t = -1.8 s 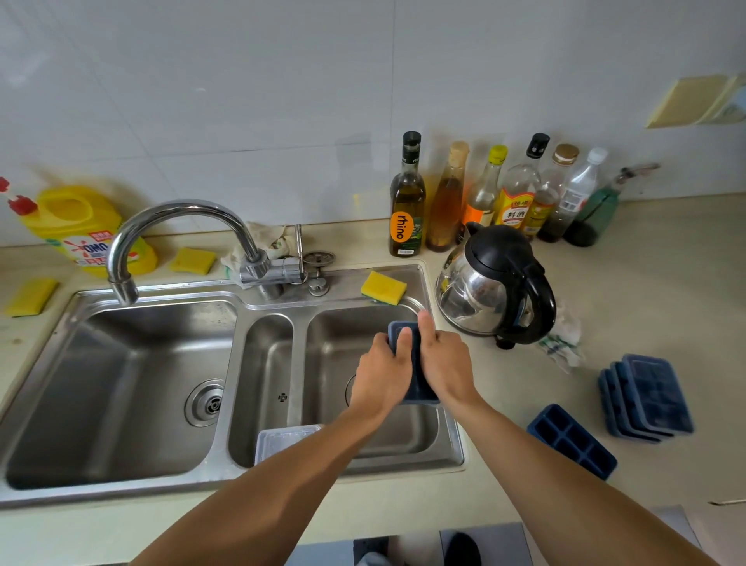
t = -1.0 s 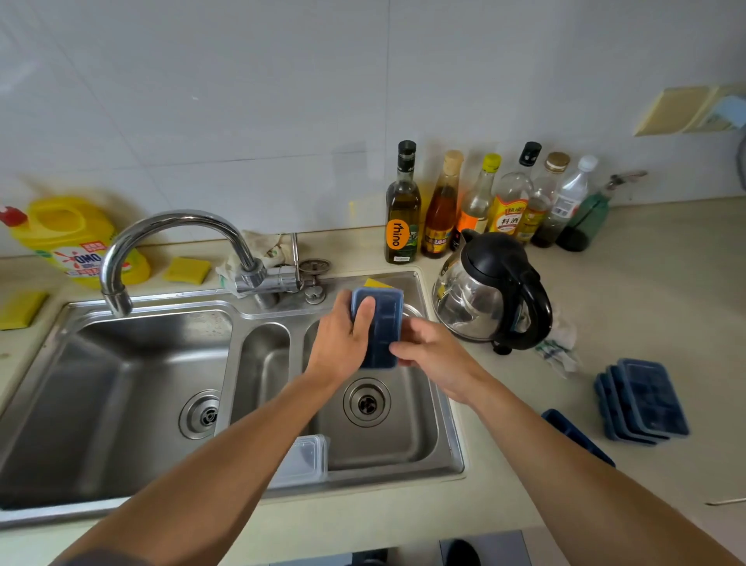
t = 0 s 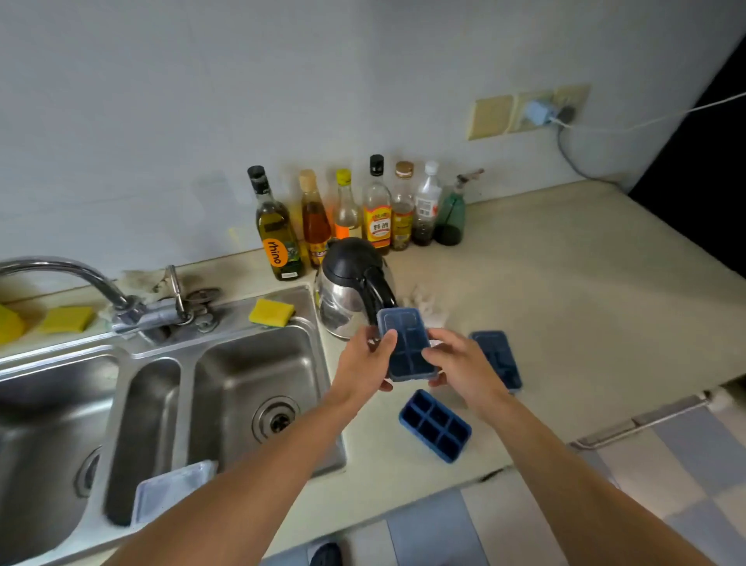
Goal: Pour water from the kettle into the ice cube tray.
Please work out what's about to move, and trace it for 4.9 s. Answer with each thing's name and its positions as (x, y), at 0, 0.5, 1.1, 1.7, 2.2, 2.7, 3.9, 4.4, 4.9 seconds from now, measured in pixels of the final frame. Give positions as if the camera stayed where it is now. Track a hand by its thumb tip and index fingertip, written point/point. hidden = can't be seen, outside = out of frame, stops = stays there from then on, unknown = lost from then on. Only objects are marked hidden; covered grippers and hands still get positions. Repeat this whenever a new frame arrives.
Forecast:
blue ice cube tray with clear lid: (407, 343) (497, 349) (502, 353) stops
blue six-cell ice cube tray: (435, 425) (435, 425) (435, 425) (434, 424) (433, 414) (318, 399) (267, 411) (263, 419) (263, 419)
left hand: (391, 328)/(383, 331) (480, 359)/(480, 347) (403, 373)/(400, 374) (394, 417)/(399, 414) (395, 409)/(396, 407) (290, 388)/(295, 392) (242, 402)/(251, 407) (260, 370)/(268, 379) (261, 391)/(270, 395)
right hand: (424, 351)/(414, 335) (520, 355)/(506, 343) (492, 358)/(486, 369) (467, 426)/(468, 431) (464, 408)/(462, 409) (342, 379)/(339, 377) (281, 384)/(289, 376) (384, 266)/(393, 274) (375, 273)/(368, 310)

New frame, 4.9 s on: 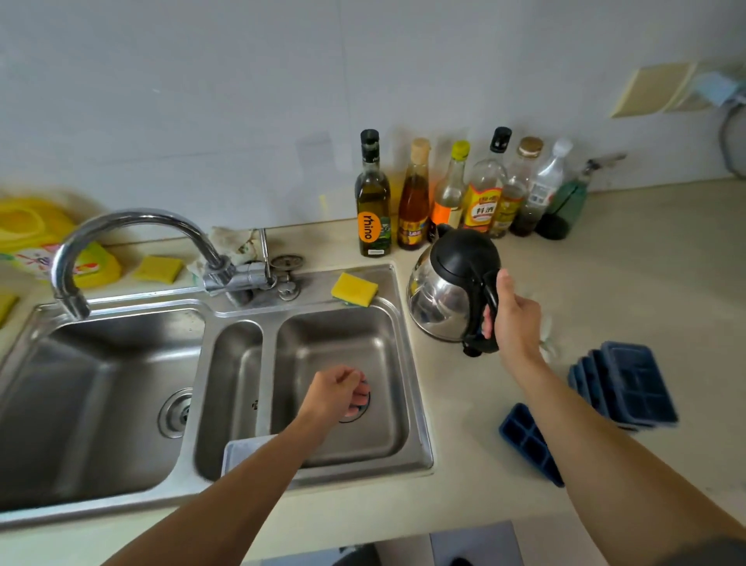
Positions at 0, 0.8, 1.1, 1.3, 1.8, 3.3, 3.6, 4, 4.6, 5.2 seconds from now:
steel kettle with black lid and handle: (457, 286) (426, 393) (406, 403) (399, 405) (390, 408) (389, 421) (394, 423) (403, 420) (414, 413) (422, 414)
left hand: (354, 377)/(364, 383) (356, 394)/(383, 402) (343, 414)/(367, 421) (338, 418)/(362, 424) (332, 420)/(355, 427) (331, 428)/(355, 435) (335, 429)/(360, 436) (342, 425)/(367, 434) (352, 415)/(374, 422) (361, 411)/(377, 420)
right hand: (502, 271)/(485, 311) (463, 354)/(468, 410) (418, 362)/(437, 412) (402, 360)/(429, 407) (382, 354)/(407, 404) (378, 366)/(406, 415) (383, 367)/(411, 417) (393, 364)/(427, 409) (409, 353)/(440, 400) (420, 348)/(447, 401)

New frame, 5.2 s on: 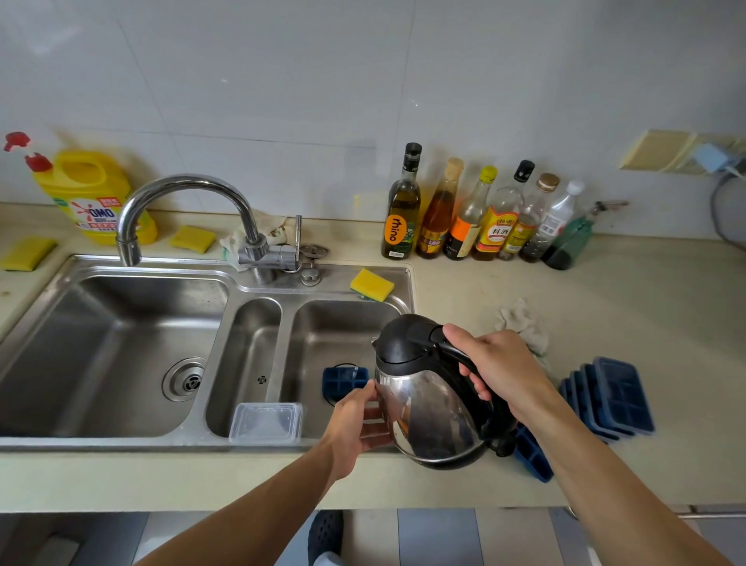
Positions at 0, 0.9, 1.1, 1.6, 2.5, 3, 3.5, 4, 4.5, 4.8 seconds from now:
steel kettle with black lid and handle: (430, 392) (430, 395) (427, 395) (424, 376) (463, 284) stops
clear plastic tray lid: (265, 422) (265, 422) (265, 422) (265, 422) (265, 422) (265, 422) (265, 422) (265, 421) (329, 375) (348, 378)
left hand: (373, 386)/(384, 398) (370, 389)/(384, 401) (367, 389)/(381, 402) (367, 372)/(379, 383) (433, 277)/(434, 268) (361, 301)/(363, 305) (232, 406)/(239, 409) (222, 420)/(231, 425) (297, 367)/(302, 363) (326, 372)/(328, 372)
right hand: (444, 324)/(460, 375) (442, 328)/(459, 376) (438, 326)/(457, 375) (452, 316)/(460, 365) (506, 273)/(490, 301) (456, 284)/(466, 289) (297, 403)/(307, 411) (287, 419)/(293, 424) (354, 372)/(354, 369) (369, 377)/(369, 376)

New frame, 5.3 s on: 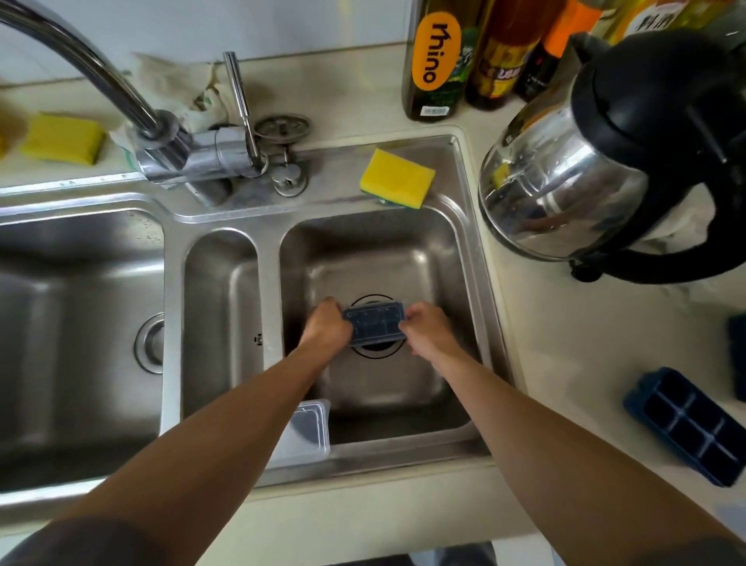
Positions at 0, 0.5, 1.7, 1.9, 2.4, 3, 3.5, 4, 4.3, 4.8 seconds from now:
blue six-cell ice cube tray: (375, 323) (375, 324) (470, 317) (475, 318) (445, 276) (460, 309) (411, 235) (422, 265) (465, 278) outside
clear plastic tray lid: (375, 321) (376, 322) (463, 308) (467, 309) (440, 268) (456, 301) (409, 230) (420, 259) (462, 273) outside
left hand: (344, 323)/(343, 315) (339, 323)/(343, 328) (447, 234)/(420, 288) (468, 224)/(435, 282) (402, 196)/(408, 255) (456, 205)/(443, 272) (414, 121)/(401, 150) (406, 211)/(395, 274) (461, 230)/(429, 268) outside
right hand: (404, 324)/(399, 323) (403, 320)/(397, 324) (492, 238)/(511, 306) (502, 234)/(507, 297) (493, 208)/(468, 292) (492, 164)/(459, 261) (426, 276)/(411, 254) (432, 298)/(425, 308) (481, 321)/(471, 311) outside

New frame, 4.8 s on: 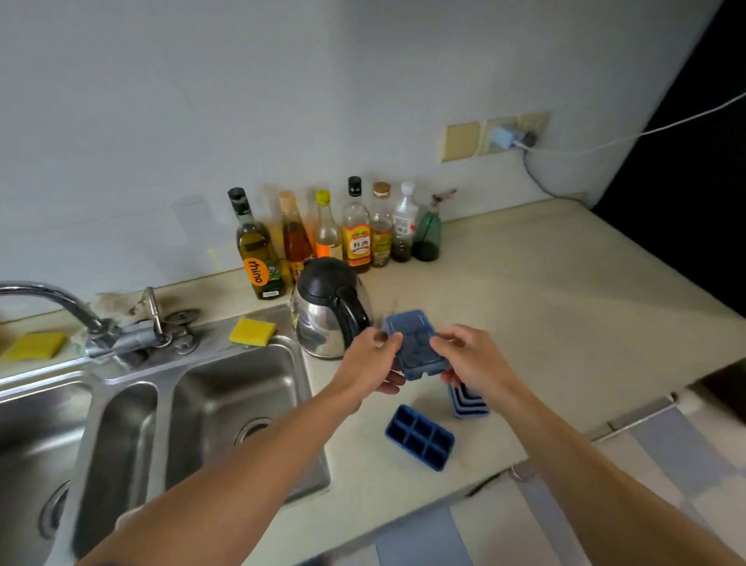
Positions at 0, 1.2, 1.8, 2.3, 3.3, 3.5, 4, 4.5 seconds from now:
blue six-cell ice cube tray: (415, 344) (481, 356) stops
blue six-cell ice cube tray: (420, 438) (420, 438) (267, 417) (245, 433) (243, 442) stops
steel kettle with black lid and handle: (330, 307) (330, 307) (330, 307) (330, 307) (330, 307) (330, 307) (327, 312) (325, 367)
clear plastic tray lid: (415, 342) (482, 352) stops
left hand: (397, 332)/(399, 345) (385, 404)/(387, 407) (237, 420)/(242, 433) (224, 447)/(228, 449) (247, 388)/(255, 391) (255, 382)/(263, 388) (249, 402)/(260, 406) (261, 403)/(270, 403)
right hand: (433, 341)/(430, 345) (481, 441)/(479, 453) (285, 401)/(287, 401) (264, 428)/(258, 425) (325, 304)/(325, 319) (362, 281)/(367, 299) (353, 292)/(342, 332) (352, 327)/(349, 371)

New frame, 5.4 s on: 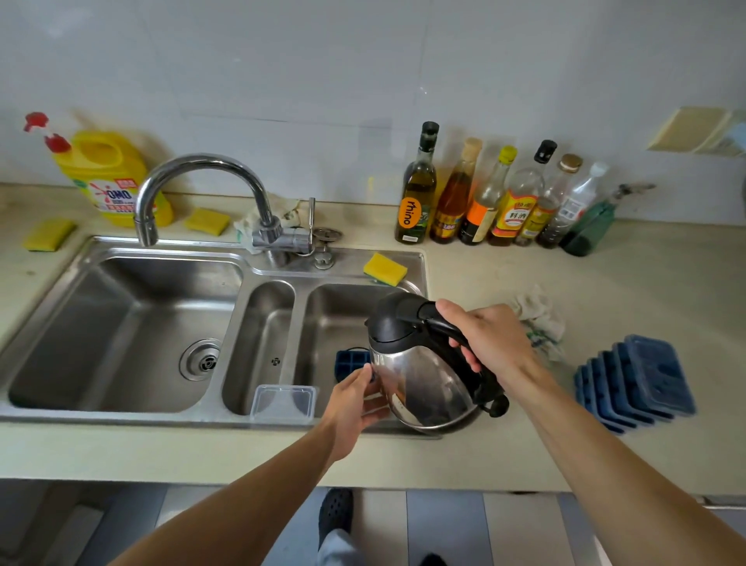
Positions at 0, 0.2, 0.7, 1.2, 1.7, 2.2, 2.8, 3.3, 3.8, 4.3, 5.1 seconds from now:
steel kettle with black lid and handle: (424, 362) (419, 360) (415, 359) (418, 363) (425, 369) (432, 368) (443, 367) (451, 365) (459, 369) (460, 372) (457, 354)
left hand: (366, 369)/(388, 377) (363, 366)/(382, 373) (360, 366)/(376, 372) (363, 372)/(377, 376) (370, 377)/(385, 383) (376, 377)/(391, 381) (386, 373)/(399, 377) (393, 368)/(405, 374) (399, 372)/(411, 378) (401, 375)/(412, 380) (399, 351)/(408, 360)
right hand: (440, 299)/(451, 347) (432, 295)/(443, 342) (427, 295)/(439, 341) (429, 298)/(442, 345) (436, 303)/(451, 350) (444, 300)/(459, 348) (458, 298)/(471, 347) (468, 293)/(481, 342) (479, 298)/(492, 348) (479, 300)/(493, 350) (491, 290)/(496, 337)

